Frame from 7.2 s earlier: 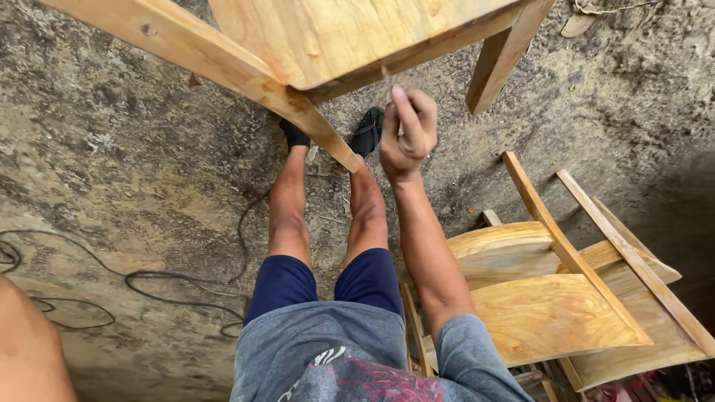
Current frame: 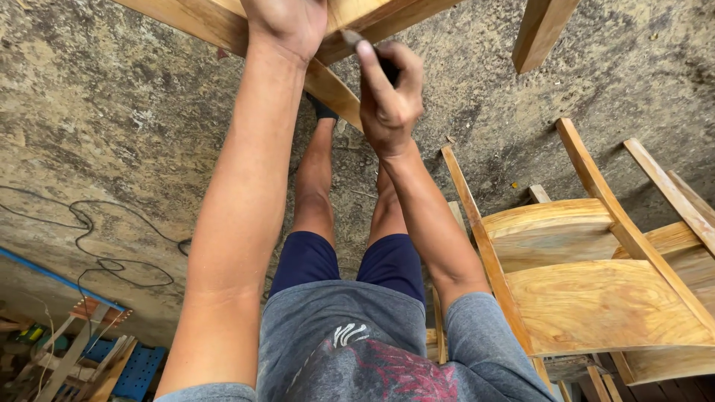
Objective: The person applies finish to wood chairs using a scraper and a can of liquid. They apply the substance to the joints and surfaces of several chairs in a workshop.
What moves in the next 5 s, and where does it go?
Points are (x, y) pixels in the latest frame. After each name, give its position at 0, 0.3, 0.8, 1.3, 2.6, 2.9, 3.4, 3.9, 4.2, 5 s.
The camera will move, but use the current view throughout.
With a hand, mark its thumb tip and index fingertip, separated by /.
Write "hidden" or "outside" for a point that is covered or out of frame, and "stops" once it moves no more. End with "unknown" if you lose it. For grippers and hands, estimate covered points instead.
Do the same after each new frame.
small metal scraper with dark handle: (369, 51) (361, 55) (369, 53) (372, 57) hidden outside outside (528, 92) (508, 139) (470, 291)
yellow-labelled can of wood finish: hidden hidden hidden hidden outside outside outside outside outside (382, 44)
right hand: (364, 67)/(356, 50) (359, 67)/(349, 51) (364, 63)/(358, 45) (397, 65)/(392, 46) outside (566, 7)/outside outside (483, 113)/(496, 90) (510, 151)/(519, 129) (424, 263)/(481, 233)

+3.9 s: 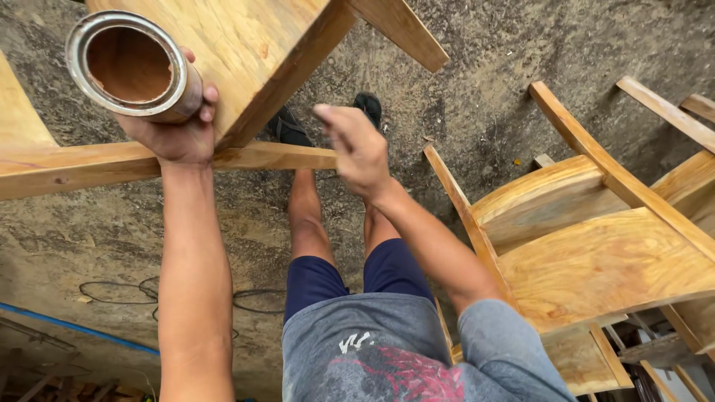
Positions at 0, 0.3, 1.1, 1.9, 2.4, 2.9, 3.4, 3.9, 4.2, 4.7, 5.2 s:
small metal scraper with dark handle: (368, 96) (381, 139) (311, 288) (130, 397) (362, 361) (386, 340) (389, 393) outside outside outside outside
yellow-labelled can of wood finish: (136, 69) (158, 71) (240, 100) (330, 262) (302, 326) (309, 401) outside outside outside outside outside
left hand: (102, 88)/(148, 44) (110, 95)/(174, 55) (179, 116)/(228, 84) (251, 226)/(256, 215) (288, 307)/(308, 308) (293, 398)/(319, 391) outside (483, 390)/(487, 389) (538, 397)/(537, 401) outside outside
right hand: (329, 128)/(324, 109) (386, 149)/(386, 127) (274, 272)/(293, 238) (143, 371)/(96, 374) (349, 357)/(356, 347) (373, 344)/(390, 332) (389, 390)/(395, 383) outside outside outside outside

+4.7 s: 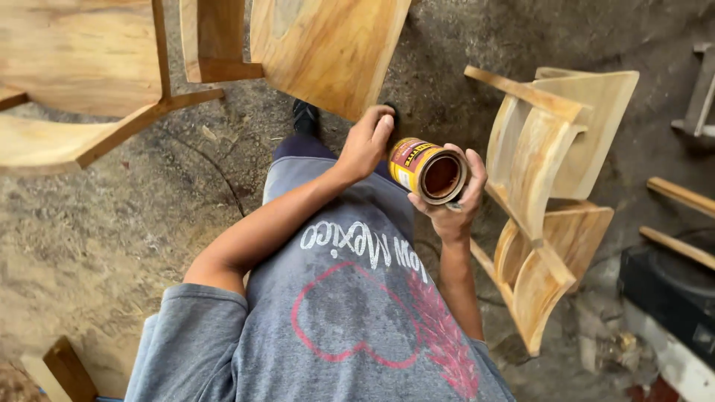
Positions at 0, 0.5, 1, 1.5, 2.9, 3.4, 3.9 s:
small metal scraper with dark handle: (456, 203) (467, 167) (477, 134) (440, 132) (402, 211) (368, 241) (328, 160)
yellow-labelled can of wood finish: (428, 171) (483, 153) (449, 122) (414, 132) (383, 215) (352, 244) (329, 177)
round metal can lid: hidden (487, 154) (458, 121) (425, 127) (388, 211) (355, 239) (329, 172)
wooden chair with curved backrest: (313, 50) (313, 50) (323, 41) (333, 30) (271, 205) (264, 215) (264, 215)
left hand: (393, 124)/(394, 115) (484, 191)/(506, 126) unknown
right hand: (409, 196)/(470, 152) (456, 163)/(493, 121) (434, 146)/(478, 101) (406, 152)/(437, 106) (388, 231)/(384, 195) (363, 259)/(350, 224) (343, 190)/(316, 156)

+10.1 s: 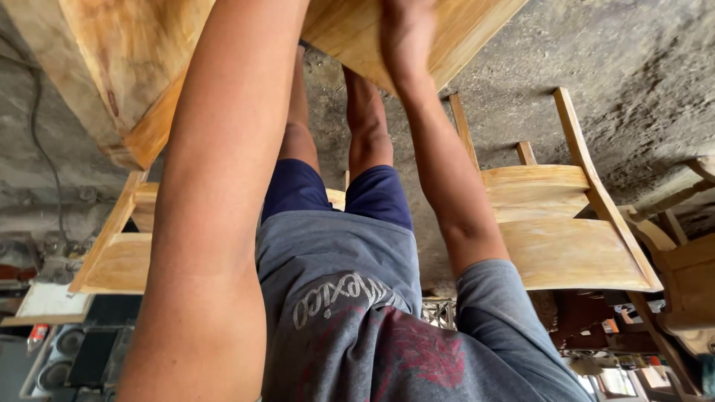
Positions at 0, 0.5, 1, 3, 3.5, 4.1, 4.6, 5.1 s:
small metal scraper with dark handle: hidden hidden hidden (395, 37) (430, 56) (506, 96) (531, 18) (518, 15)
right hand: (394, 6)/(387, 17) outside outside (391, 76)/(396, 75) (395, 30)/(399, 31) (498, 85)/(502, 88) (516, 36)/(534, 14) (536, 30)/outside

